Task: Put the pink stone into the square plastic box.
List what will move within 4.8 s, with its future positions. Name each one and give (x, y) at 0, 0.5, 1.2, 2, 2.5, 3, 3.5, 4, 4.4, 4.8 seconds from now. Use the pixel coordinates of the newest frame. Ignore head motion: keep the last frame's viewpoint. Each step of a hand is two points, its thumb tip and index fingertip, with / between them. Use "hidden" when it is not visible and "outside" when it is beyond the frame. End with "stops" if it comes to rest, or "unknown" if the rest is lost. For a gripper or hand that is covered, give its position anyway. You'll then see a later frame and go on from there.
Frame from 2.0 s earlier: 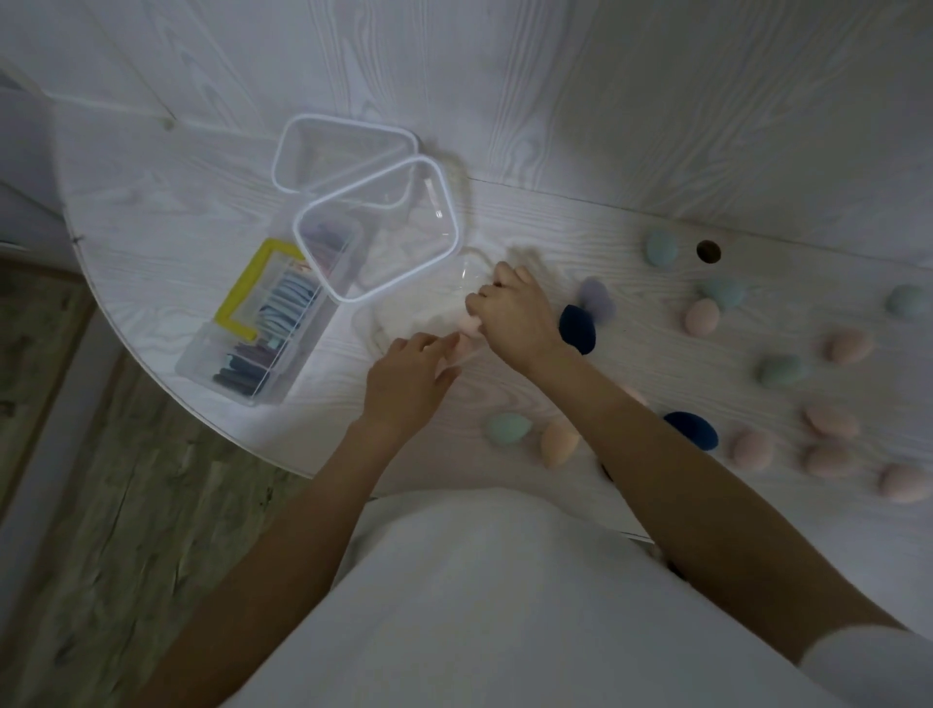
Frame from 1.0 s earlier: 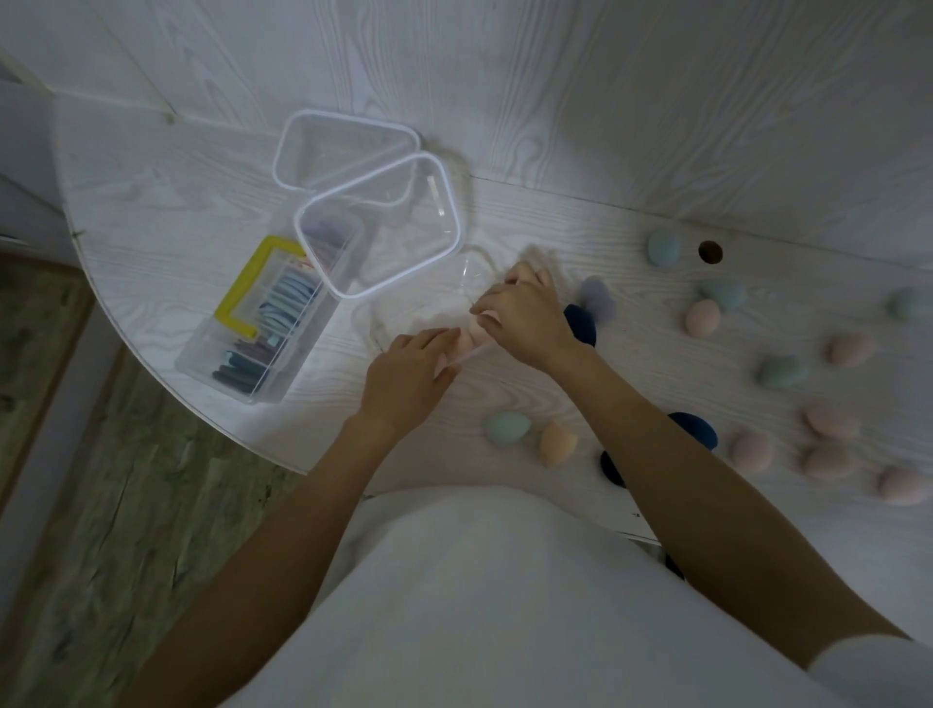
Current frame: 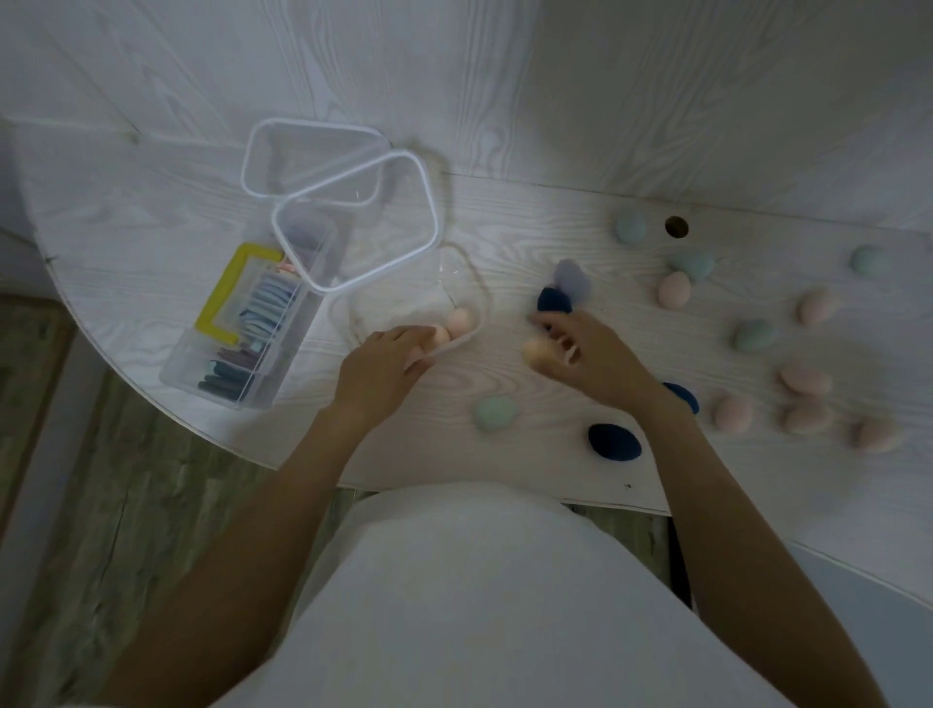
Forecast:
peach egg-shaped sponge: (544, 353) (427, 292) (437, 301) (450, 306) stops
pink egg-shaped sponge: hidden hidden hidden (598, 372) (494, 312) (425, 322) stops
pink egg-shaped sponge: (732, 413) (732, 413) (732, 413) (732, 413) (732, 413) (732, 413) (732, 413) (732, 413) (742, 413) (755, 408)
left hand: (430, 354)/(429, 327) (427, 362)/(428, 331) (438, 362)/(451, 320) (434, 366)/(454, 325) (438, 365)/(432, 334) (433, 362)/(429, 332) (407, 344)/(406, 321) (500, 309)/(510, 300) (675, 312)/(677, 271) (696, 296)/(683, 266)
right hand: (531, 360)/(525, 322) (437, 292)/(424, 273) (451, 299)/(440, 288) (592, 376)/(587, 347) (487, 334)/(496, 306) (434, 318)/(429, 323) (432, 320)/(410, 310) (552, 302)/(537, 285) (753, 416)/(765, 399) (739, 412)/(762, 400)

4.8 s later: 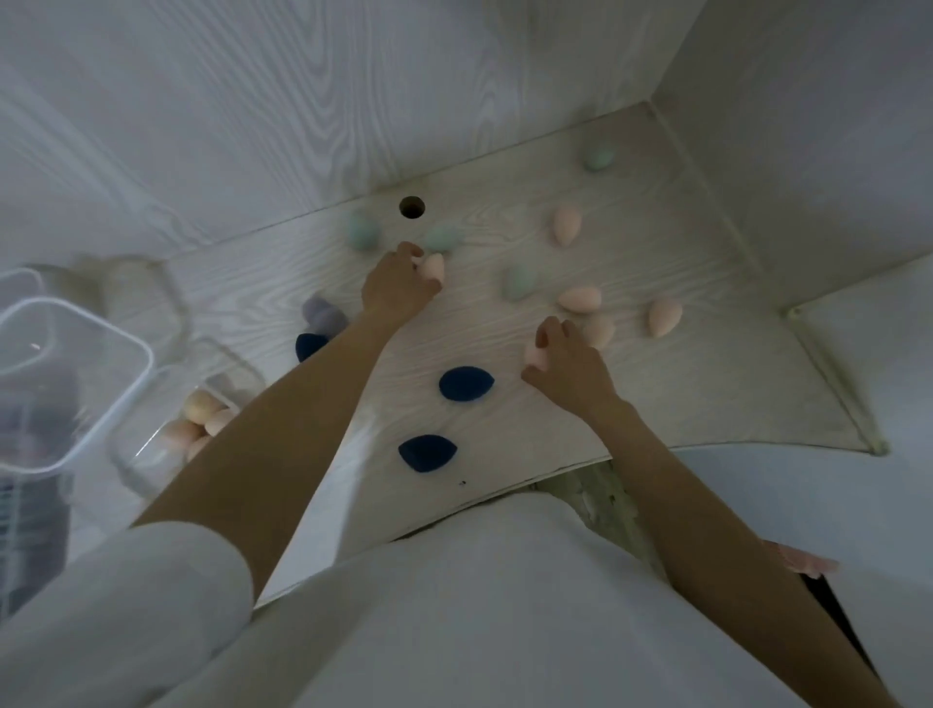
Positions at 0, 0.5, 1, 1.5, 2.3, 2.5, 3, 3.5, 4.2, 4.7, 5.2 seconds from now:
clear plastic box with white-rimmed hinged lid: (175, 420) (175, 420) (175, 420) (150, 459) (158, 456) (156, 454) (141, 457) (167, 447) stops
pink egg-shaped sponge: (430, 270) (107, 481) (139, 479) hidden hidden hidden hidden (130, 485) (130, 485) hidden hidden
pink egg-shaped sponge: (538, 355) (320, 397) (158, 426) (118, 449) (169, 463) (166, 461) (152, 464) stops
pink egg-shaped sponge: (580, 299) (580, 299) (580, 299) (580, 299) (580, 299) (580, 299) (580, 299) (580, 299) (544, 312) (94, 484) (47, 479)
pink egg-shaped sponge: (598, 331) (598, 331) (598, 331) (598, 331) (598, 331) (598, 331) (598, 331) (598, 331) (597, 346) (267, 411) (136, 394)
left hand: (441, 276)/(421, 250) (137, 487)/(73, 475) (106, 507)/(128, 468) (134, 517)/(132, 502) (141, 517)/(129, 490) (124, 508)/(115, 482) (89, 500)/(89, 478) (457, 370)/(467, 332) (538, 327)/(540, 302) (100, 490)/(71, 474) (48, 493)/(51, 469)
right hand: (523, 368)/(540, 344) (300, 416)/(306, 382) (144, 453)/(129, 422) (117, 468)/(105, 451) (154, 458)/(128, 451) (152, 456)/(129, 449) (145, 453)/(126, 445) (538, 374)/(533, 339) (581, 355)/(586, 335) (266, 424)/(247, 400) (168, 392)/(138, 395)

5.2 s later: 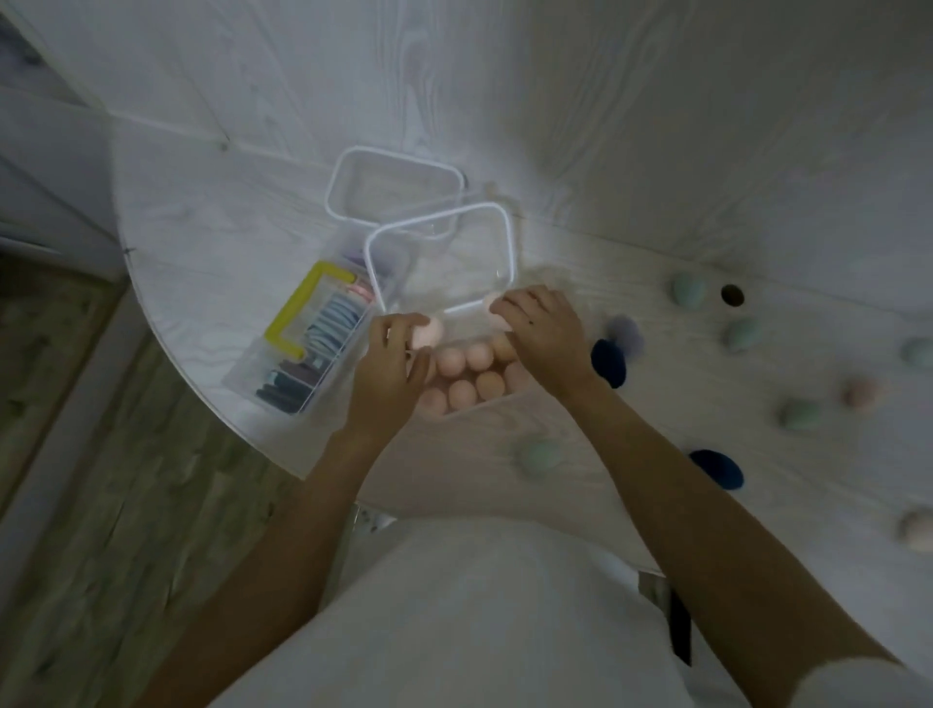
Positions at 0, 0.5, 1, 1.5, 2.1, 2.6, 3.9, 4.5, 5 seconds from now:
clear plastic box with white-rimmed hinged lid: (464, 355) (462, 335) (454, 329) (454, 329) (454, 329) (454, 329) (478, 355) (467, 358) (467, 358)
pink egg-shaped sponge: (424, 331) (434, 336) (438, 335) (443, 340) (444, 331) (440, 320) (484, 340) stops
pink egg-shaped sponge: (496, 308) (482, 285) (487, 272) (480, 292) hidden hidden (512, 328) stops
left hand: (427, 343)/(423, 325) (435, 353)/(434, 331) (433, 352)/(432, 330) (440, 359)/(437, 337) (441, 346)/(435, 325) (451, 327)/(430, 311) (485, 421)/(473, 353) (727, 437)/(731, 429) (894, 420)/(903, 385)
right hand: (519, 322)/(500, 310) (502, 329)/(512, 305) (489, 288)/(498, 268) (482, 296)/(487, 271) (502, 301)/(498, 303) (454, 335)/(441, 298) (536, 335)/(532, 328) (759, 471)/(746, 451) (898, 535)/(914, 509)

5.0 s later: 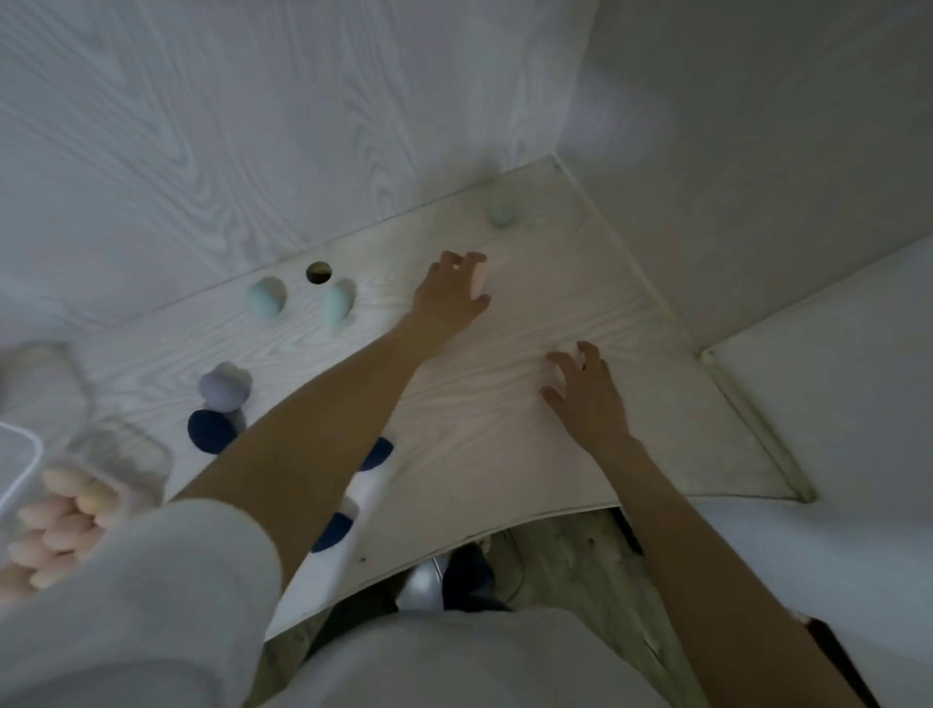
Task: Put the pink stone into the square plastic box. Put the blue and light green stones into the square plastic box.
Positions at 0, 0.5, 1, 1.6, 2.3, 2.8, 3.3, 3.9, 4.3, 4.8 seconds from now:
clear plastic box with white-rimmed hinged lid: (61, 526) (61, 526) (61, 526) (61, 526) (77, 538) (79, 540) (81, 542) (80, 540) (63, 547) (59, 500)
pink egg-shaped sponge: (475, 276) (320, 345) outside outside (30, 552) (54, 546) (64, 548) outside stops
pink egg-shaped sponge: (573, 365) (425, 386) (63, 503) (55, 538) (80, 524) (74, 524) (63, 446) (49, 351) stops
left hand: (487, 295)/(480, 258) (318, 366)/(299, 328) outside outside outside (2, 600)/outside outside outside outside outside
right hand: (545, 388)/(550, 355) (410, 403)/(406, 380) (40, 520)/(20, 499) (8, 550)/(14, 542) (12, 543)/(52, 525) (21, 546)/(40, 543) (84, 560)/(52, 571) outside (41, 556)/(54, 534) (86, 536)/(34, 479)

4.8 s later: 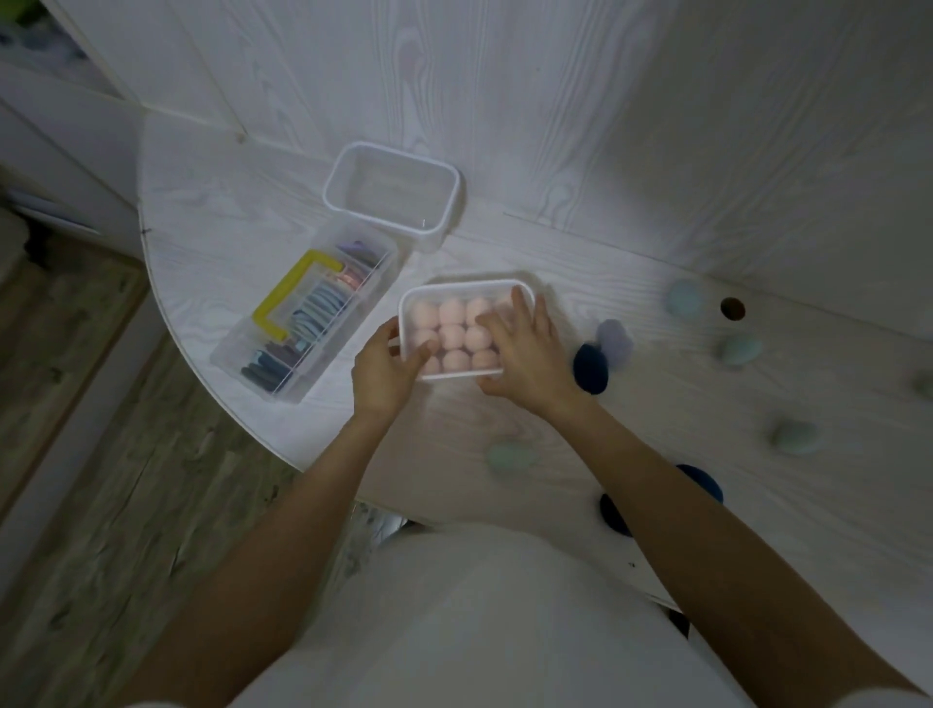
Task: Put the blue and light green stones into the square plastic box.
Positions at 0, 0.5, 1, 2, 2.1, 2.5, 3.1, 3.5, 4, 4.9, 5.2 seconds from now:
clear plastic box with white-rimmed hinged lid: (466, 331) (543, 239) stops
clear plastic box with white-rimmed hinged lid: (392, 191) (392, 191) (416, 169) (466, 344) (465, 347) (470, 345) (460, 352) (427, 358) (429, 353) (449, 344) (448, 341)
left hand: (432, 337)/(406, 317) (377, 214)/(352, 174) (360, 181)/(336, 151) (420, 364)/(412, 368) (420, 363)/(412, 369) (417, 338)/(417, 336) (400, 332)/(405, 329) (436, 351)/(391, 317) (435, 361)/(373, 303) (289, 280)/(293, 273) (344, 293)/(350, 260)
right hand: (483, 377)/(483, 311) (459, 218)/(470, 190) (480, 183)/(493, 180) (487, 418)/(493, 336) (478, 395)/(493, 336) (495, 315)/(512, 319) (471, 322)/(485, 339) (460, 362)/(458, 368) (460, 360)/(474, 363) (473, 380)/(487, 344) (471, 379)/(488, 334)

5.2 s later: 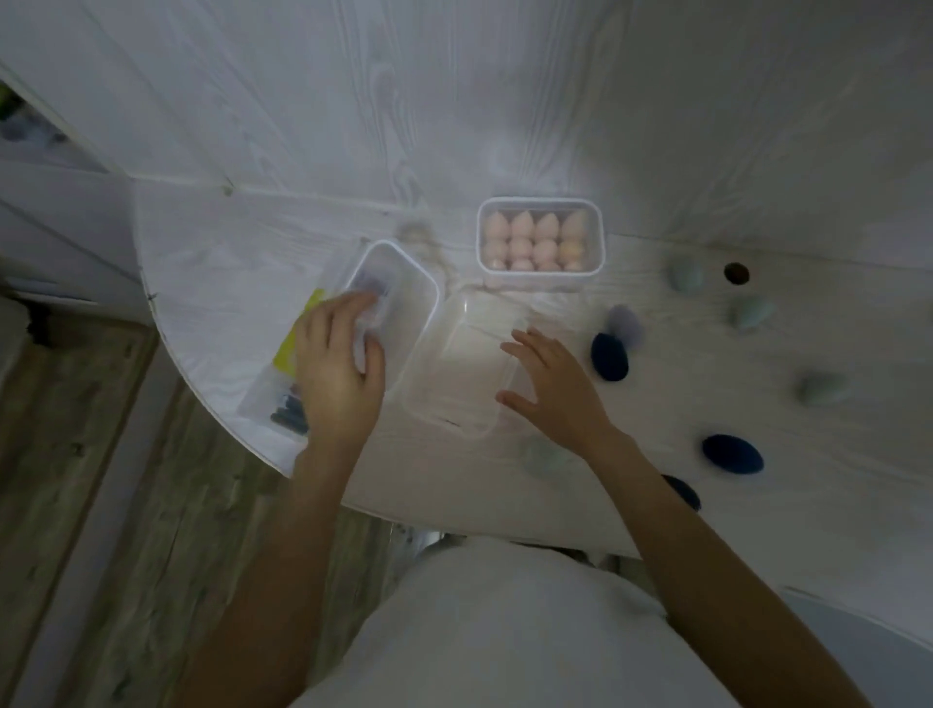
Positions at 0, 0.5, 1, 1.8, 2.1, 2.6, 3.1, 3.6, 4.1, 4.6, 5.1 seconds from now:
clear plastic box with white-rimmed hinged lid: (464, 361) (464, 361) (464, 361) (464, 361) (475, 370) (451, 381) (449, 379) (461, 350) (464, 355) stops
light green egg-shaped sponge: (548, 454) (556, 450) (621, 408) (471, 373) (453, 389) (432, 434) (439, 449) (440, 437) (441, 425) (441, 413) hidden
light green egg-shaped sponge: (751, 311) (751, 311) (753, 316) (518, 308) (521, 360) (505, 395) (471, 406) (459, 402) (467, 402) (472, 382) (478, 361)
pale blue-green egg-shaped sponge: (684, 273) (684, 273) (684, 273) (684, 273) (684, 273) (684, 273) (684, 273) (684, 273) (684, 273) (686, 270) (591, 345)
left hand: (366, 328)/(366, 295) (564, 458)/(558, 423) (629, 414)/(620, 393) (473, 370)/(462, 358) (458, 385)/(446, 374) (428, 439)/(438, 423) (437, 463)/(443, 441) (443, 435)/(453, 386) (473, 419)/(457, 387) (515, 407)/(523, 387) (487, 413)/(475, 383)
right hand: (497, 389)/(506, 341) (664, 435)/(657, 415) (780, 334)/(744, 306) (518, 316)/(515, 295) (512, 365)/(517, 353) (498, 394)/(509, 386) (479, 410)/(465, 394) (467, 383)/(463, 376) (518, 385)/(502, 371) (688, 280)/(682, 261) (599, 360)/(596, 316)

